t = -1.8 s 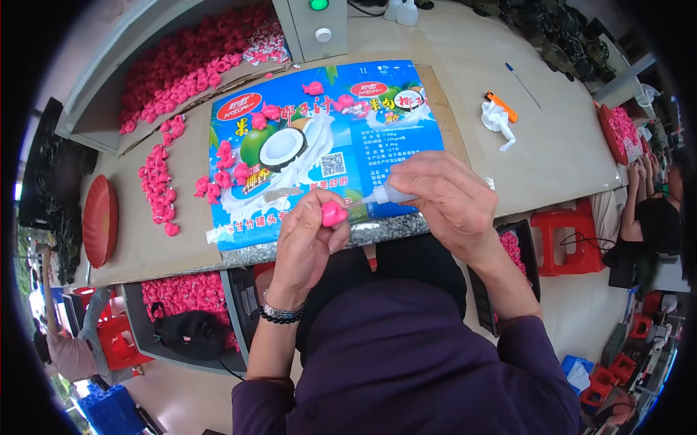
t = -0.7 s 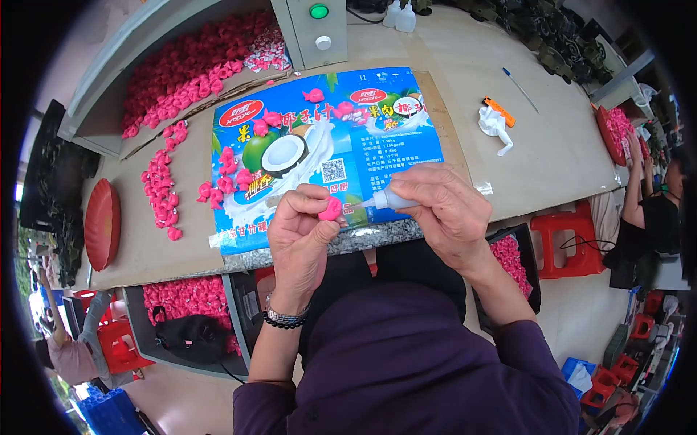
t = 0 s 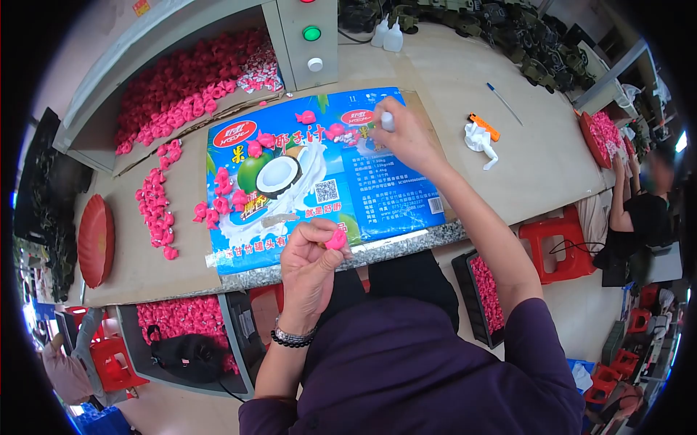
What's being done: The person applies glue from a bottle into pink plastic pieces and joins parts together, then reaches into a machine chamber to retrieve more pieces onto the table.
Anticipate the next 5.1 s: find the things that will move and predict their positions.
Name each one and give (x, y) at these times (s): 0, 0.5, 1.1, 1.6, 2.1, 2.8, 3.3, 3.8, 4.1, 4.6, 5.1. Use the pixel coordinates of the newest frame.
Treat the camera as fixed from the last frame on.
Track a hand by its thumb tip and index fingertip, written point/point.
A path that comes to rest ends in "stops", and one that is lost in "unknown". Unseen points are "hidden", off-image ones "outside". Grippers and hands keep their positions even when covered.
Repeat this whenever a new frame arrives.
small translucent glue bottle: (387, 121) (364, 126) (393, 180) (389, 218) (385, 201) (387, 208) (368, 191) (332, 125) (352, 155) (392, 182) (375, 213)
pink plastic toy piece: (335, 239) (328, 241) (330, 231) (335, 230) (348, 234) (346, 234) (323, 218) (234, 200) hidden hidden hidden
pink plastic toy piece: (335, 130) (335, 130) (335, 130) (335, 130) (335, 130) (335, 130) (335, 130) (332, 147) (329, 161) (322, 211) (309, 230)
tiny pink and white insert: hidden hidden (361, 195) (345, 228) (359, 229) (357, 230) (332, 214) hidden hidden hidden hidden
left hand: (340, 254)/(328, 237) (331, 254)/(322, 239) (325, 236)/(329, 224) (331, 232)/(336, 222) (347, 235)/(349, 223) (346, 236)/(339, 225) (324, 221)/(317, 213) (244, 192)/(229, 177) (311, 180)/(313, 170) (301, 203)/(326, 200) (285, 213)/(315, 235)
right hand: (377, 133)/(379, 121) (362, 135)/(359, 128) (359, 197)/(359, 183) (354, 227)/(353, 221) (358, 234)/(363, 216) (354, 238)/(352, 202) (342, 212)/(337, 189) (333, 138)/(331, 122) (331, 173)/(326, 149) (378, 195)/(375, 164) (381, 218)/(374, 202)

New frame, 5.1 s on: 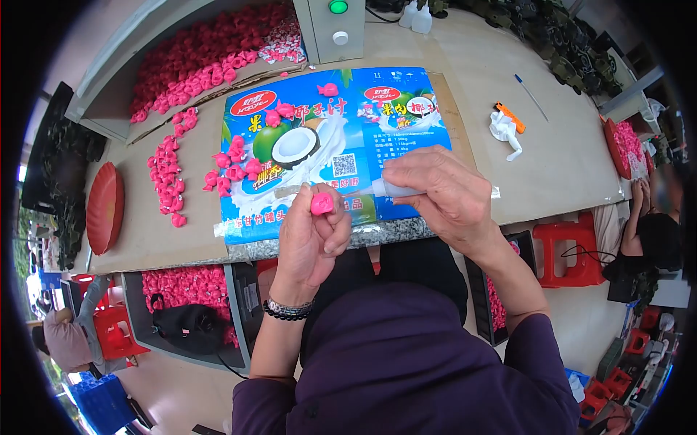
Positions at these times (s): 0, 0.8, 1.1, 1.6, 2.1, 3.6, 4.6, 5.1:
small translucent glue bottle: (394, 188) (402, 185) (399, 188) (397, 190) (397, 190) (393, 93) (395, 179) (391, 180)
pink plastic toy piece: (322, 202) (329, 196) (332, 197) (331, 198) (330, 199) (328, 207) (347, 206) (347, 209)
left hand: (299, 182)/(329, 207) (310, 190)/(332, 192) (329, 200)/(332, 191) (330, 204)/(327, 192) (334, 209)/(323, 195) (324, 211)/(327, 202) (340, 208)/(345, 202) (349, 212)/(344, 205)
right hand: (400, 195)/(395, 176) (407, 192)/(404, 172) (406, 196)/(404, 174) (405, 198)/(401, 176) (405, 197)/(400, 177) (386, 110)/(387, 100) (361, 196)/(365, 188) (355, 207)/(368, 193)

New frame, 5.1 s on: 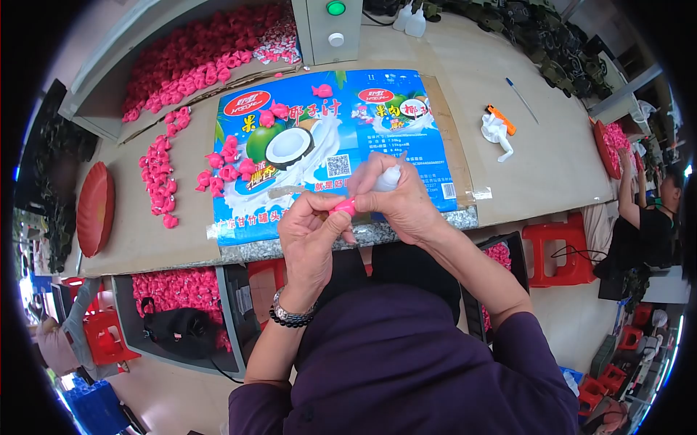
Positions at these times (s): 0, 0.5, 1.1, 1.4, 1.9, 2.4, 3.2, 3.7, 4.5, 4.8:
small translucent glue bottle: (388, 179) (362, 156) (349, 67) (327, 77) (333, 89) (366, 172) (393, 194) (382, 199) (400, 188) (395, 194)
pink plastic toy piece: (344, 208) (307, 188) (251, 189) (262, 195) (217, 174) hidden hidden hidden hidden hidden
pink plastic toy piece: (323, 91) (323, 91) (323, 91) (318, 90) (321, 97) (330, 171) (329, 214) (331, 224) (328, 205) (333, 209)
tiny pink and white insert: (354, 203) (310, 196) (259, 189) (271, 199) hidden hidden hidden hidden hidden hidden
left hand: (346, 211)/(341, 204) (316, 193)/(311, 185) (254, 193)/(247, 185) (270, 205)/(256, 200) (233, 185)/(221, 170) (333, 177)/(331, 165) (315, 196)/(334, 213) (319, 201)/(337, 222) (320, 209)/(327, 201) (329, 214)/(331, 201)
right hand: (352, 206)/(365, 193) (332, 177)/(332, 166) (329, 79)/(334, 78) (320, 92)/(321, 79) (323, 102)/(327, 90) (336, 182)/(342, 155) (400, 197)/(401, 180) (393, 203)/(391, 186) (407, 191)/(409, 173) (404, 197)/(404, 181)

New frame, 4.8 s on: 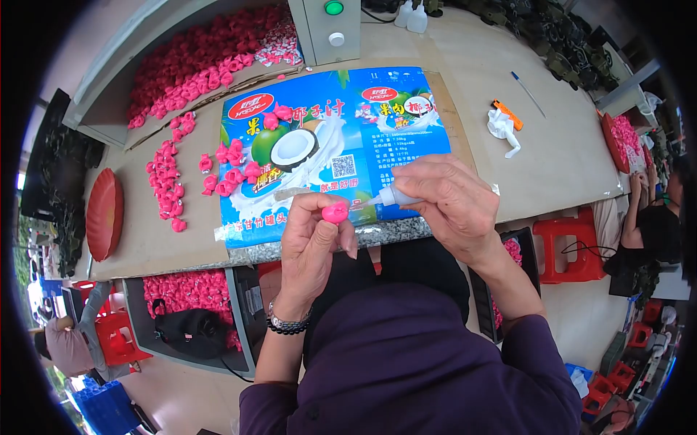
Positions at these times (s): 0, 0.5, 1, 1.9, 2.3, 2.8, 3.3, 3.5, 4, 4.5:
small translucent glue bottle: (397, 196) (398, 197) (402, 191) (376, 110) (401, 118) (400, 128) (411, 153) (408, 170) (400, 203) (397, 204)
pink plastic toy piece: (335, 212) (333, 212) (331, 211) (336, 220) (341, 222) (338, 222) (338, 217) (337, 216) (341, 214) (348, 222)
tiny pink and white insert: hidden hidden hidden hidden hidden (388, 138) (380, 161) (372, 182) (356, 207) (359, 205)
left hand: (332, 217)/(334, 204) (335, 219)/(327, 208) (331, 218)/(325, 207) (328, 223)/(337, 213) (333, 224)/(340, 218) (329, 226)/(337, 218) (327, 220)/(339, 212) (328, 219)/(340, 212) (339, 218)/(341, 209) (350, 222)/(353, 215)
right hand: (407, 198)/(406, 183) (409, 201)/(406, 182) (410, 195)/(409, 177) (370, 122)/(377, 107) (392, 130)/(395, 123) (395, 133)/(394, 130) (389, 161)/(388, 152) (372, 188)/(370, 177) (363, 209)/(367, 198) (360, 223)/(370, 207)

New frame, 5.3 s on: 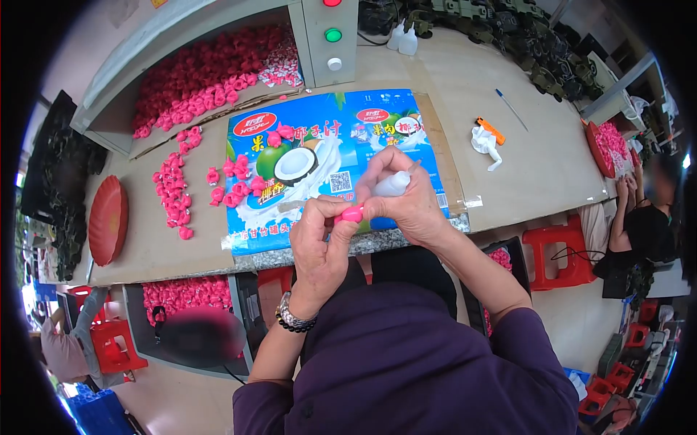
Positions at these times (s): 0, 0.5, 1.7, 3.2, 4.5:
small translucent glue bottle: (393, 185) (374, 174) (402, 171) (296, 128) (438, 99)
pink plastic toy piece: (352, 214) (315, 197) hidden hidden hidden
tiny pink and white insert: (362, 210) (326, 192) hidden hidden hidden
left hand: (355, 215)/(345, 212) (318, 200)/(311, 195) (262, 73)/(250, 56) (262, 59)/(256, 49) (255, 60)/(249, 54)
right hand: (356, 213)/(372, 179) (342, 186)/(344, 161) (375, 174)/(379, 167) (275, 139)/(270, 123) (421, 93)/(424, 93)

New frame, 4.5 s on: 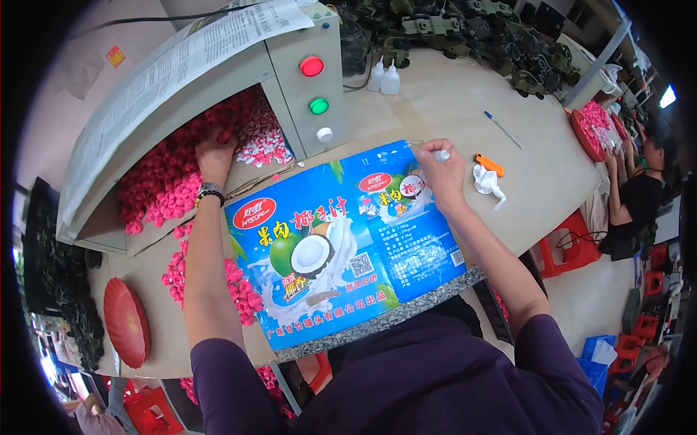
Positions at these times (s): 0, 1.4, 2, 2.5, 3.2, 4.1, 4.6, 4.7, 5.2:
handful of pink plastic pieces: hidden hidden hidden hidden hidden (209, 157) (316, 225) (322, 226) (330, 257)
left hand: (233, 136)/(225, 129) (228, 172)/(219, 168) (237, 139)/(193, 134) (222, 130)/(198, 132) (240, 140)/(205, 132) (227, 168)/(213, 147) (329, 228)/(314, 208) (332, 226)/(315, 208) (347, 258)/(311, 229)
right hand: (421, 153)/(424, 151) (224, 108)/(228, 98) (205, 106)/(209, 92) (188, 116)/(189, 100) (193, 125)/(194, 108) (198, 136)/(210, 133) (312, 202)/(314, 193) (313, 209)/(317, 196) (333, 250)/(332, 225)

